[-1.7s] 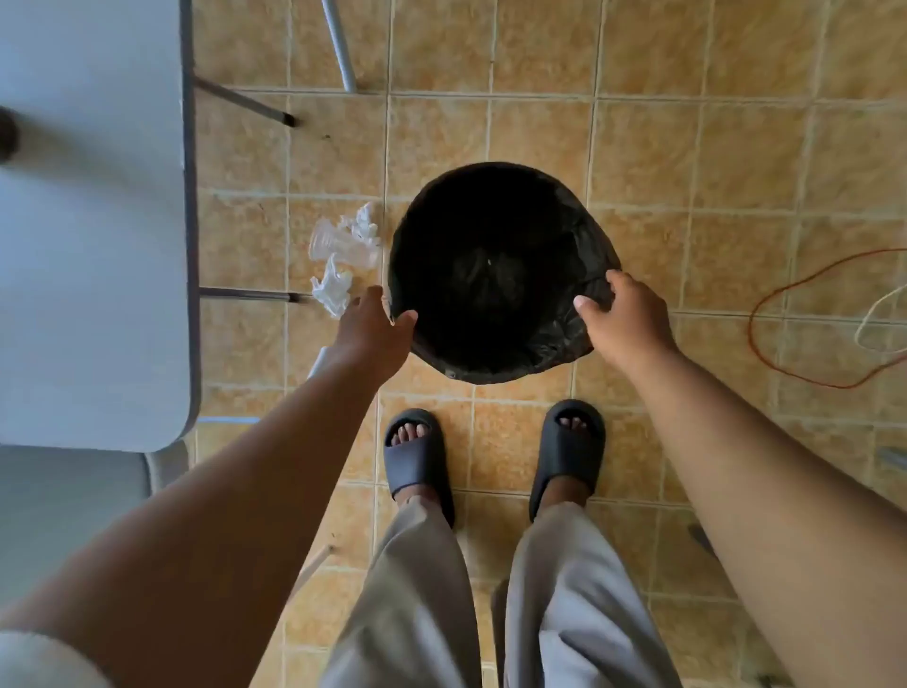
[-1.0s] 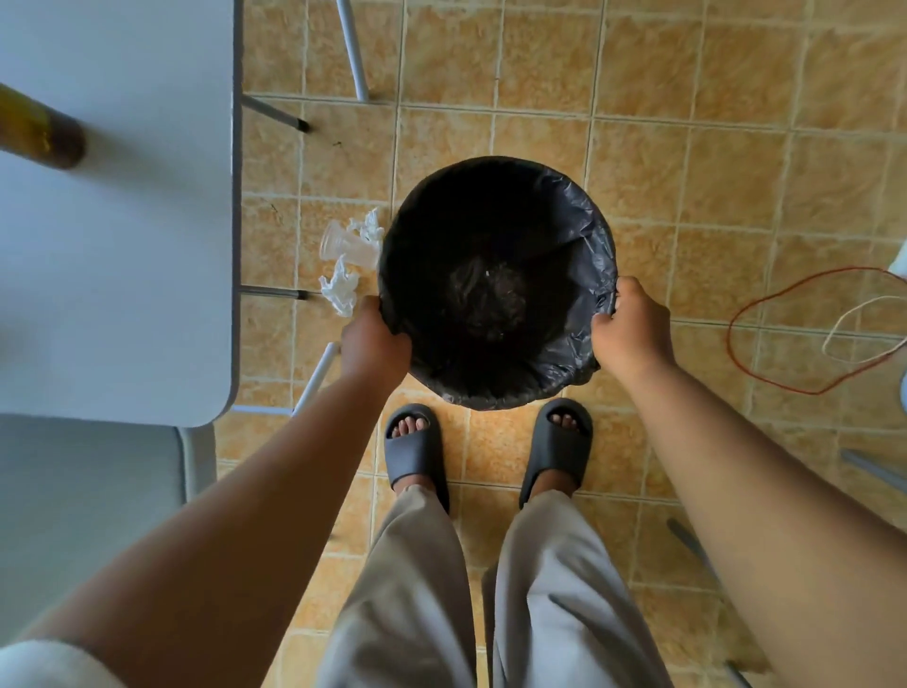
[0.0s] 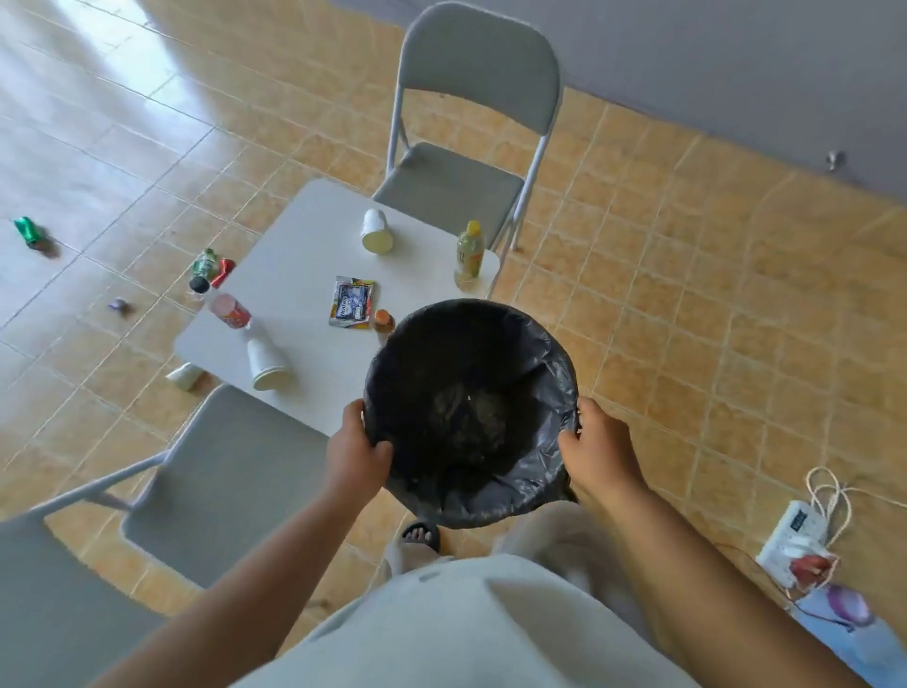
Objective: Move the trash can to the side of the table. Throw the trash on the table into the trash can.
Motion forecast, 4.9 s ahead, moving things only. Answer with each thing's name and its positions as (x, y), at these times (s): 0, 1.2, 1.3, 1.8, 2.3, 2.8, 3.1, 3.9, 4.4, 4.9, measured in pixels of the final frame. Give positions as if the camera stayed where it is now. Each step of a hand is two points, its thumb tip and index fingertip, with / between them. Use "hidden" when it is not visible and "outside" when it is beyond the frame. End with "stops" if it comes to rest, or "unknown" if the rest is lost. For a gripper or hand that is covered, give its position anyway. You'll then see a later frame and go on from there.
round trash can with black liner: (472, 411) (370, 412) (363, 408) (359, 399) (357, 396) (357, 401) (357, 392) (357, 387) stops
small brown bottle with yellow label: (384, 325) (384, 325) (384, 325) (384, 325) (380, 319) (342, 366) (386, 408) (320, 372) stops
stacked white paper cups: (265, 360) (265, 360) (265, 360) (265, 360) (265, 360) (265, 360) (265, 360) (265, 360) (271, 376) (277, 376)
left hand: (380, 448)/(370, 410) (373, 501)/(350, 505) (368, 498)/(343, 502) (364, 455)/(312, 491) (364, 443)/(311, 484) (365, 442)/(314, 482) (366, 442)/(315, 479) (347, 437)/(291, 468) stops
right hand: (569, 431)/(568, 418) (411, 336)/(398, 331) (402, 331)/(387, 324) (376, 297)/(371, 300) (380, 299)/(371, 305) (337, 337)/(329, 325) (359, 402)/(353, 403) (229, 337)/(217, 334) (274, 355)/(251, 369) (282, 354)/(251, 372)

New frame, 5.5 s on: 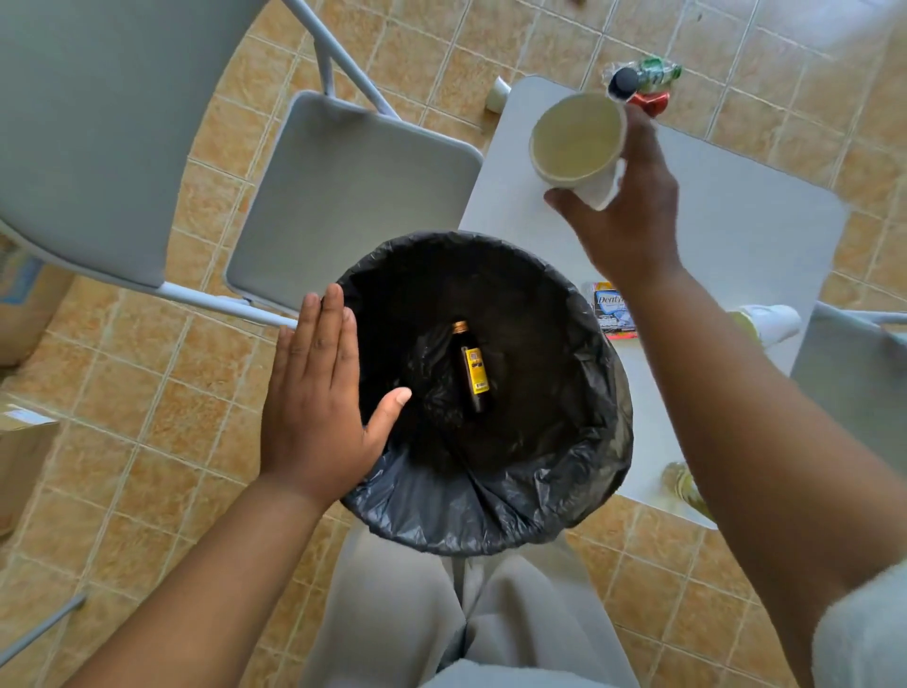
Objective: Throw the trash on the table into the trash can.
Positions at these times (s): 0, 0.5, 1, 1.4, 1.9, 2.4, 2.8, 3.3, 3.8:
round trash can with black liner: (479, 392) (518, 368) (510, 366) (526, 356) (525, 355) (524, 354) (526, 351) (523, 351) (517, 347)
stacked white paper cups: (580, 148) (476, 365) (463, 337) stops
clear bottle with red label and black cap: (624, 85) (624, 85) (624, 85) (585, 136) (595, 154) (531, 312) (498, 364) stops
Dentyne gum packet: (612, 311) (612, 311) (612, 311) (612, 311) (612, 311) (612, 311) (612, 311) (612, 311) (649, 296)
left hand: (398, 381)/(341, 305) (435, 355)/(382, 282) (433, 348)/(383, 276) (438, 340)/(391, 269) stops
right hand: (555, 189)/(619, 114) (467, 370)/(516, 309) (570, 216)/(582, 163) (624, 117)/(619, 67) (614, 142)/(634, 123) (559, 272)/(583, 249) (512, 317)/(526, 316) (715, 248)/(716, 230) (635, 335)/(624, 281)

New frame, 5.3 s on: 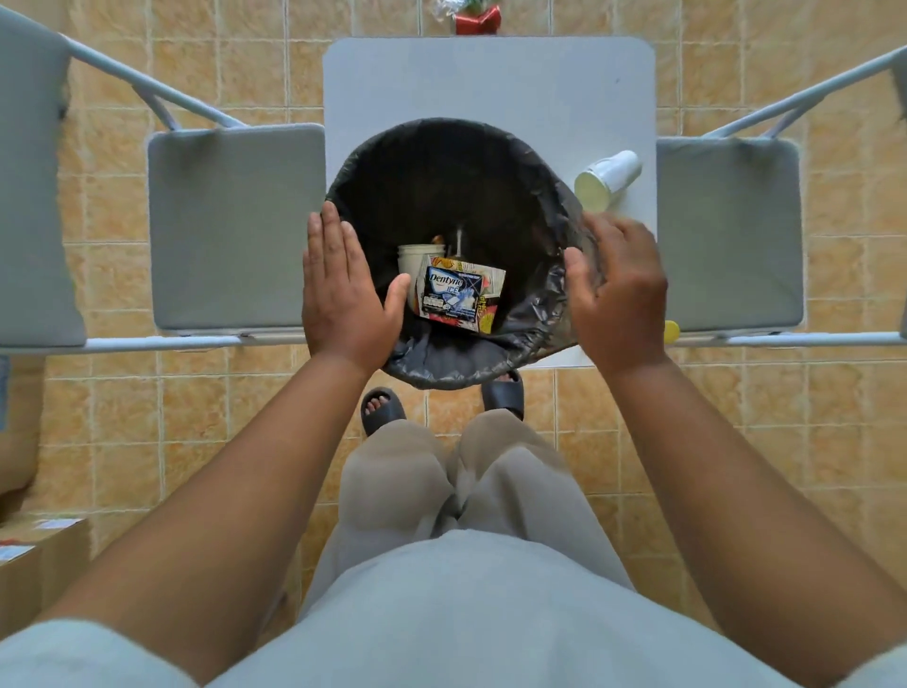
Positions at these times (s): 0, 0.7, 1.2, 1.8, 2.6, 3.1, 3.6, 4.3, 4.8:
round trash can with black liner: (456, 252) (493, 254) (493, 254) (495, 254) (492, 253) (494, 253) (496, 252) (478, 265) (500, 374)
stacked white paper cups: (414, 270) (414, 270) (414, 270) (414, 270) hidden hidden hidden (430, 278) (449, 337)
Dentyne gum packet: (461, 295) (461, 295) (461, 295) (461, 295) (461, 295) (461, 295) (470, 296) (484, 296) (493, 373)
green tea bottle with yellow cap: (670, 332) (700, 287) (538, 221) (461, 269) (458, 262) (458, 262) (458, 262) (452, 275) (473, 356)
white paper cup: (607, 180) (607, 180) (607, 180) (607, 180) (596, 179) (635, 96) (509, 286) (506, 310) (511, 413)
left hand: (399, 269)/(336, 222) (427, 266)/(369, 214) (423, 261)/(368, 213) (424, 262)/(372, 214) (424, 267)/(369, 215) (424, 266)/(368, 216) (425, 266)/(371, 215) (369, 278)/(370, 208) (382, 347)/(408, 284)
right hand: (581, 248)/(594, 217) (726, 278)/(755, 260) (583, 143)/(596, 123) (470, 211)/(478, 173) (601, 189)/(606, 167) (690, 87)/(678, 61) (537, 258)/(535, 247) (601, 296)/(618, 232) (597, 460)/(634, 410)

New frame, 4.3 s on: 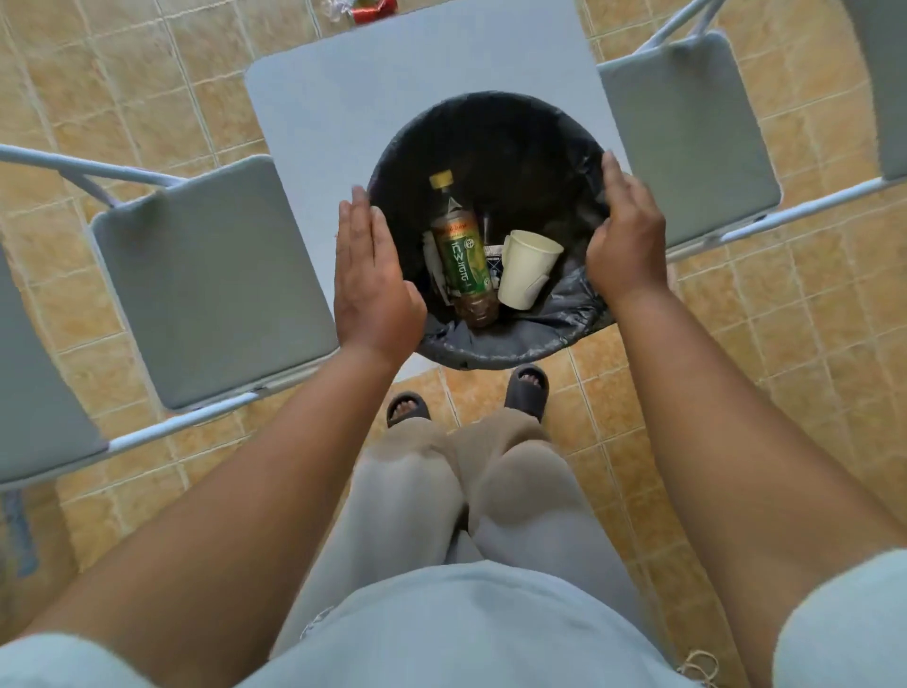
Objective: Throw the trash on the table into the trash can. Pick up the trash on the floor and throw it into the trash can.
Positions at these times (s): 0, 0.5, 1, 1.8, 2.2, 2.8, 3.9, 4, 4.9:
round trash can with black liner: (490, 230) (550, 328) (599, 535) (554, 431) (579, 394) (578, 390) (582, 383) stops
stacked white paper cups: (434, 265) (477, 321) (527, 484) (519, 407) (542, 376) (544, 368) stops
Dentyne gum packet: (493, 265) (530, 338) (567, 511) (537, 429) (561, 396) stops
green tea bottle with yellow cap: (462, 251) (523, 339) (582, 528) (545, 432) (562, 409) (554, 410) stops
white paper cup: (527, 268) (565, 366) (594, 542) (546, 446) (570, 411) stops
small crumpled white tissue: hidden hidden hidden (499, 372) (499, 372) (499, 372) (499, 372) (494, 373) (560, 398)
left hand: (387, 279)/(367, 207) (425, 341)/(435, 268) (507, 515)/(534, 460) (502, 404)/(527, 377) (533, 361)/(557, 339) (558, 363)/(568, 331) (481, 350)/(496, 336) (480, 350)/(495, 335) (573, 363)/(575, 365)
right hand: (619, 222)/(616, 154) (667, 380)/(687, 319) (681, 578)/(704, 538) (592, 474)/(610, 454) (621, 428)/(637, 410) (603, 406)/(636, 394) stops

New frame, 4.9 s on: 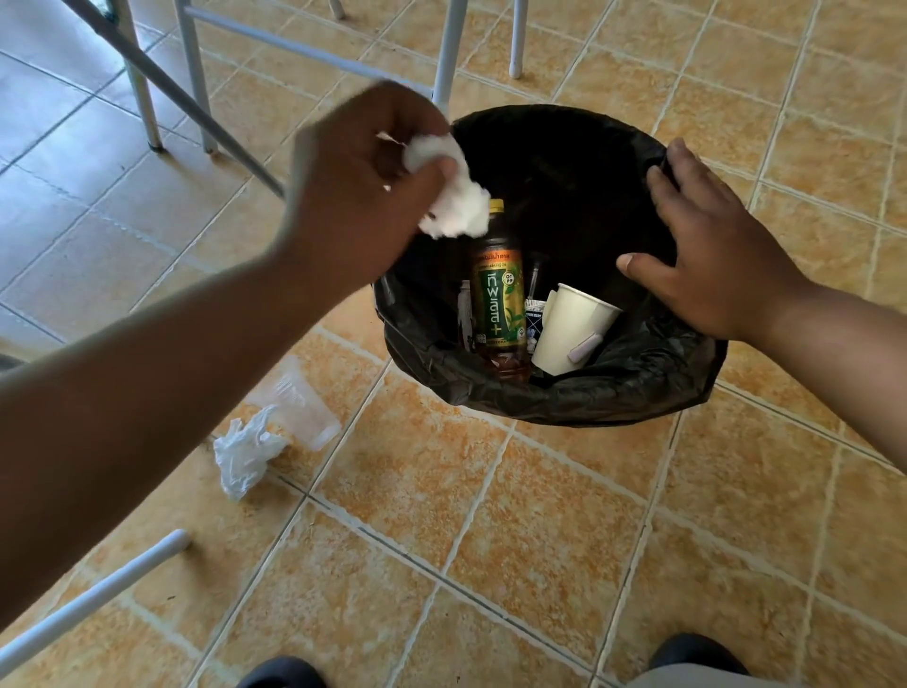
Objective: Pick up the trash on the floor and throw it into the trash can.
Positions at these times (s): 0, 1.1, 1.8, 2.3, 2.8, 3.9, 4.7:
small crumpled white tissue: (448, 189) (452, 326) (452, 326) (452, 326) (452, 326) (452, 326) hidden
clear plastic cup: (293, 401) (293, 401) (295, 103) (501, 319) (493, 343) stops
large crumpled white tissue: (247, 451) (247, 451) (247, 451) (247, 451) (247, 451) (312, 301) (552, 284)
left hand: (445, 158)/(446, 145) (310, 352)/(284, 333) (196, 87)/(206, 69) (464, 268)/(470, 251) (417, 208)/(422, 196) (280, 271)/(299, 265) (549, 284)/(549, 227)

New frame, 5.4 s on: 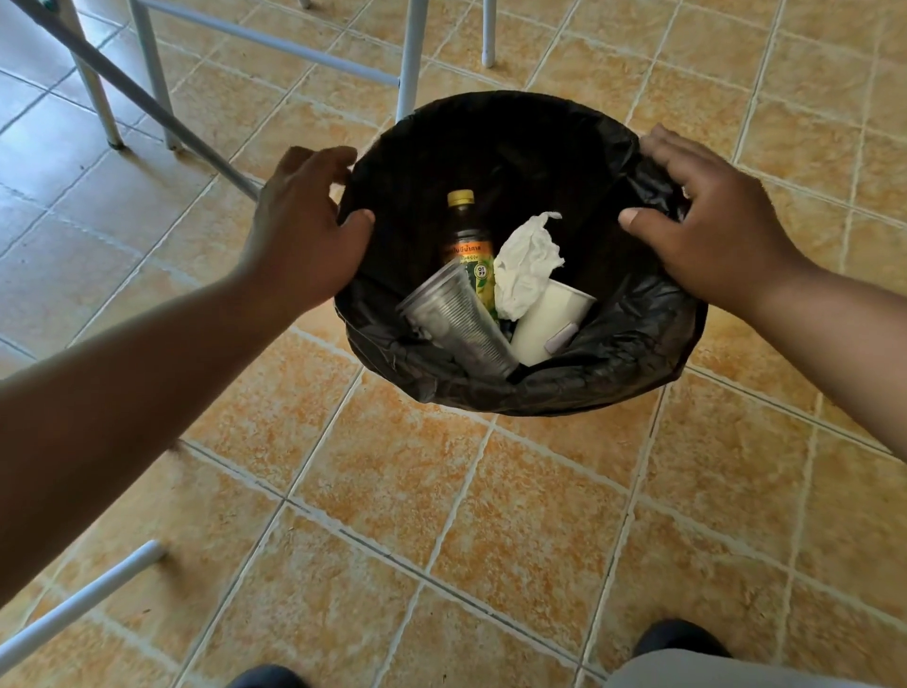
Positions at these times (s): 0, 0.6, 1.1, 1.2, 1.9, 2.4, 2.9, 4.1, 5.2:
green tea bottle with yellow cap: (468, 255) (488, 192) hidden hidden hidden hidden hidden hidden hidden
white paper cup: (550, 323) (553, 326) outside hidden hidden hidden hidden hidden hidden
clear plastic cup: (458, 322) (475, 266) hidden hidden hidden hidden hidden hidden hidden
large crumpled white tissue: (524, 265) (532, 235) hidden hidden hidden hidden hidden hidden hidden
right hand: (622, 210)/(647, 133) (667, 217)/(653, 175) unknown

